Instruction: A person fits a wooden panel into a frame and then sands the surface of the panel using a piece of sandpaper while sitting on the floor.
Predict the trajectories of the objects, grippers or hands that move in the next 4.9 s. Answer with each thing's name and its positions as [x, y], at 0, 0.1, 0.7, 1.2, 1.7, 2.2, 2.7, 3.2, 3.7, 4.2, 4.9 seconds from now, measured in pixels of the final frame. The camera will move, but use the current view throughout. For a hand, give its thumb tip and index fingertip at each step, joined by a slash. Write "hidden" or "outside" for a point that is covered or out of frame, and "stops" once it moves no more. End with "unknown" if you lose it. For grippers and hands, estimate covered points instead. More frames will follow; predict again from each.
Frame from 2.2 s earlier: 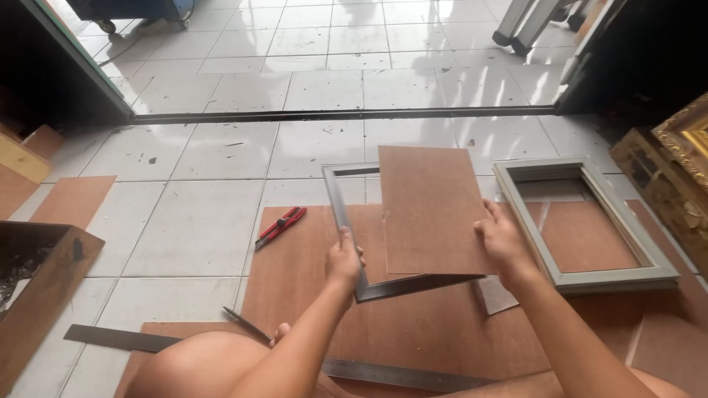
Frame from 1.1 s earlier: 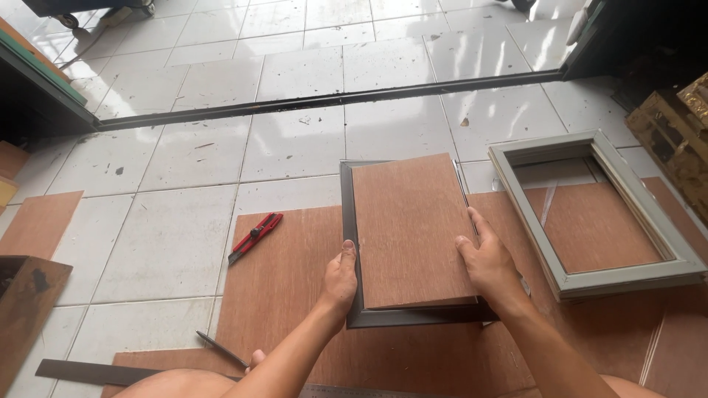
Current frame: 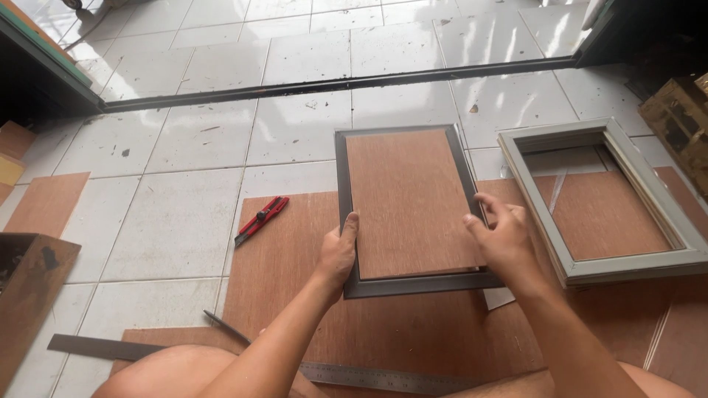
dark gray picture frame: [412, 208] [410, 203] [410, 198] [407, 204] [390, 209] [366, 184] [257, 145] [209, 139] [204, 143] stops
plywood panel: [412, 202] [410, 199] [410, 198] [407, 204] [390, 209] [366, 184] [257, 145] [209, 139] [204, 144] stops
left hand: [358, 206]/[372, 230] [362, 204]/[371, 228] [371, 212]/[365, 223] [364, 214]/[354, 221] [353, 217]/[340, 229] [304, 192]/[297, 208] [143, 206]/[169, 205] [139, 200]/[159, 208] [130, 209]/[157, 208] [239, 196]/[242, 192] [354, 313]/[361, 299]
right hand: [466, 220]/[477, 198] [468, 210]/[489, 196] [459, 223]/[459, 221] [452, 226]/[455, 221] [464, 224]/[463, 239] [446, 238]/[450, 249] [306, 193]/[309, 192] [241, 167]/[249, 169] [232, 174]/[244, 179] [304, 242]/[308, 239] [456, 304]/[461, 299]

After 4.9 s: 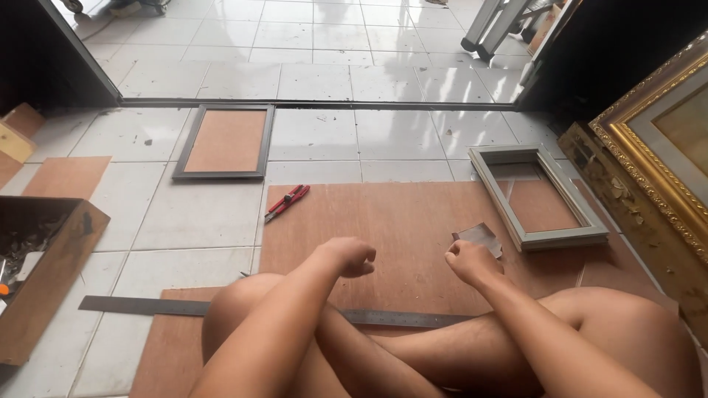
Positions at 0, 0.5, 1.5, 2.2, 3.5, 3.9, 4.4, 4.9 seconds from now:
plywood panel: [622, 282] [622, 282] [612, 315] [684, 220] [371, 217] [383, 219] [370, 229] [358, 229]
piece of sandpaper: [479, 240] [479, 240] [479, 240] [479, 240] [463, 226] [443, 200] [444, 209] [427, 232]
left hand: [370, 267]/[372, 261] [478, 239]/[481, 237] [629, 370]/[608, 322] outside [381, 238]/[380, 250] [415, 250]/[417, 223] [404, 255]/[397, 226] [397, 253]/[384, 219]
right hand: [448, 255]/[449, 256] [630, 246]/[630, 258] [646, 358]/[662, 361] outside [447, 235]/[451, 239] [437, 221]/[442, 220] [436, 231]/[436, 208] [415, 256]/[412, 229]

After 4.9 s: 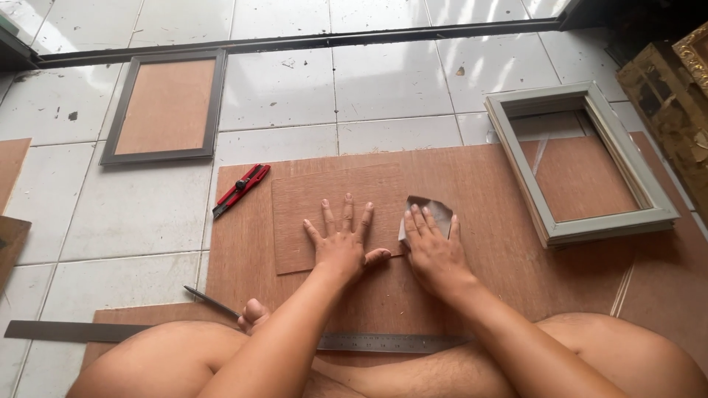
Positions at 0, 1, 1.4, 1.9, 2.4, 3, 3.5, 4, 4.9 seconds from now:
piece of sandpaper: [426, 219] [418, 202] [434, 222] [431, 220] [417, 172] [416, 170] [418, 168] [434, 237] [435, 246]
right hand: [410, 249]/[407, 214] [392, 224]/[400, 197] [394, 234]/[407, 208] [406, 246]/[415, 217] [402, 197]/[400, 170] [399, 185]/[399, 166] [399, 185]/[398, 164] [421, 269]/[413, 238] [414, 263]/[413, 238]

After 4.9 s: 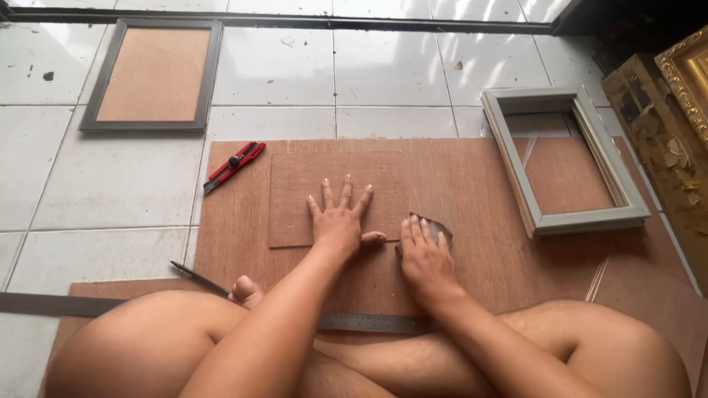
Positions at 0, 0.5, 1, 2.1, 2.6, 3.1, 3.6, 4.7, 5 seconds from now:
piece of sandpaper: [426, 233] [427, 220] [425, 233] [427, 226] [426, 235] [431, 201] [424, 200] [417, 203] [415, 202]
left hand: [381, 237]/[370, 188] [381, 237]/[369, 188] [380, 235]/[370, 187] [380, 236]/[370, 188] [380, 236]/[371, 188] [381, 238]/[370, 187] [418, 213]/[418, 197] [388, 237]/[388, 198] [388, 236]/[388, 199]
right hand: [407, 248]/[406, 224] [416, 238]/[410, 218] [409, 255]/[406, 230] [405, 243]/[407, 220] [409, 249]/[408, 227] [430, 207]/[434, 206] [409, 194]/[418, 192] [420, 221]/[414, 214] [421, 219]/[414, 213]

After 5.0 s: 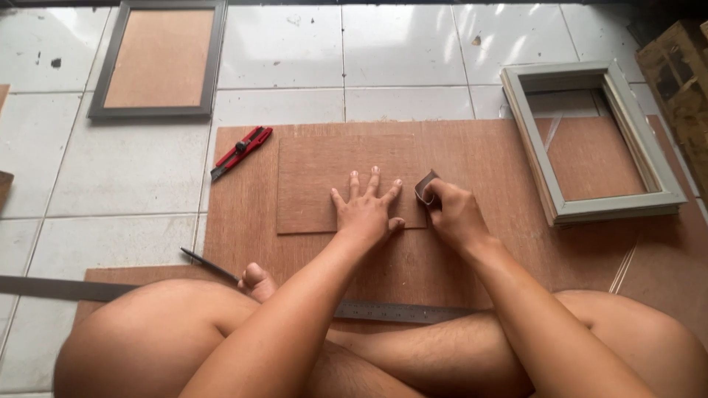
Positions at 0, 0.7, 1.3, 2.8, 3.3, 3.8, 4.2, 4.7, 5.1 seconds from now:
piece of sandpaper: [427, 188] [423, 191] [419, 205] [443, 199] [463, 171] [437, 191] [435, 186] [421, 186] [418, 184]
right hand: [433, 205]/[426, 200] [435, 208]/[425, 202] [436, 221]/[421, 214] [437, 216]/[438, 203] [451, 189]/[459, 183] [425, 211]/[437, 193] [431, 204]/[430, 188] [428, 202]/[422, 182] [432, 197]/[420, 177]

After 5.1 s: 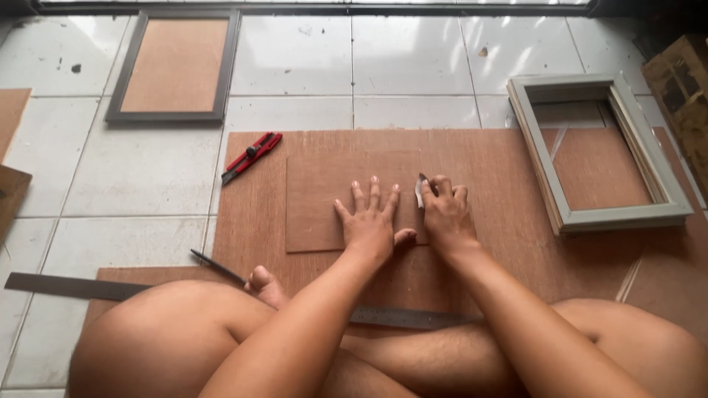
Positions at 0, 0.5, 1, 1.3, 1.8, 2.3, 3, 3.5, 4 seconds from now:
piece of sandpaper: [424, 191] [422, 192] [421, 204] [419, 165] [420, 177] [423, 193] [428, 208] [420, 164] [423, 184]
right hand: [437, 205]/[427, 184] [436, 204]/[422, 188] [429, 221]/[419, 197] [426, 175]/[420, 162] [432, 190]/[423, 173] [431, 212]/[426, 189] [439, 226]/[429, 205] [430, 179]/[419, 161] [437, 193]/[426, 177]

